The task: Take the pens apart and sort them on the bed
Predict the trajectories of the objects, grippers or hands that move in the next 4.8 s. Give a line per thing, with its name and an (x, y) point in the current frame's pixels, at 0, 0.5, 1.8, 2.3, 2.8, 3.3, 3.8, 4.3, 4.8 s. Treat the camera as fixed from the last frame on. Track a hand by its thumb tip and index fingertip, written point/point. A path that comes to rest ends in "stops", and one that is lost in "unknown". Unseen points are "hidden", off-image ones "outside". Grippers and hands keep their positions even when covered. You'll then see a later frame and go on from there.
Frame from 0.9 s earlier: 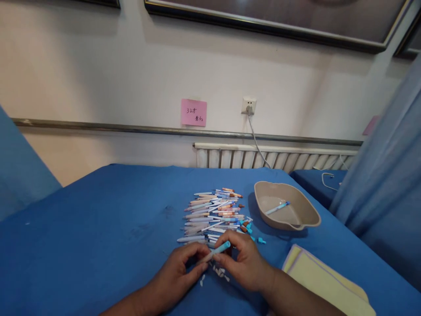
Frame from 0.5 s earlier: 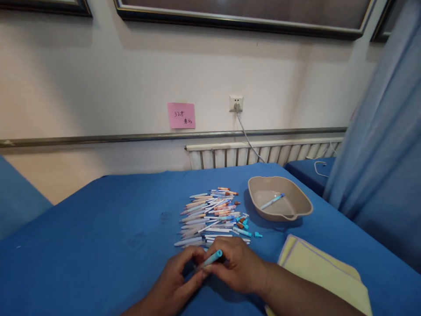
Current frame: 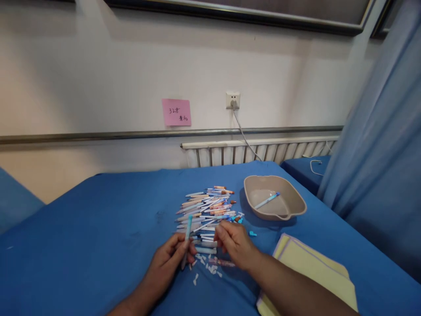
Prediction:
light blue and white pen: (187, 239) (185, 229) (180, 222) (184, 227) (186, 230) (182, 230) (175, 229) (193, 242) (179, 230)
left hand: (191, 243)/(195, 247) (188, 225)/(188, 219) (186, 224)/(191, 231) (190, 226)/(193, 235) (194, 230)/(193, 240) (190, 230)/(190, 238) (188, 231)/(188, 239) (197, 252)/(205, 252) (189, 235)/(193, 236)
right hand: (217, 228)/(216, 244) (209, 272)/(217, 257) (216, 232)/(216, 226) (237, 227)/(236, 225) (240, 231)/(234, 224) (236, 224)/(232, 220) (241, 220)/(234, 219) (234, 230)/(227, 233) (216, 249)/(213, 253)

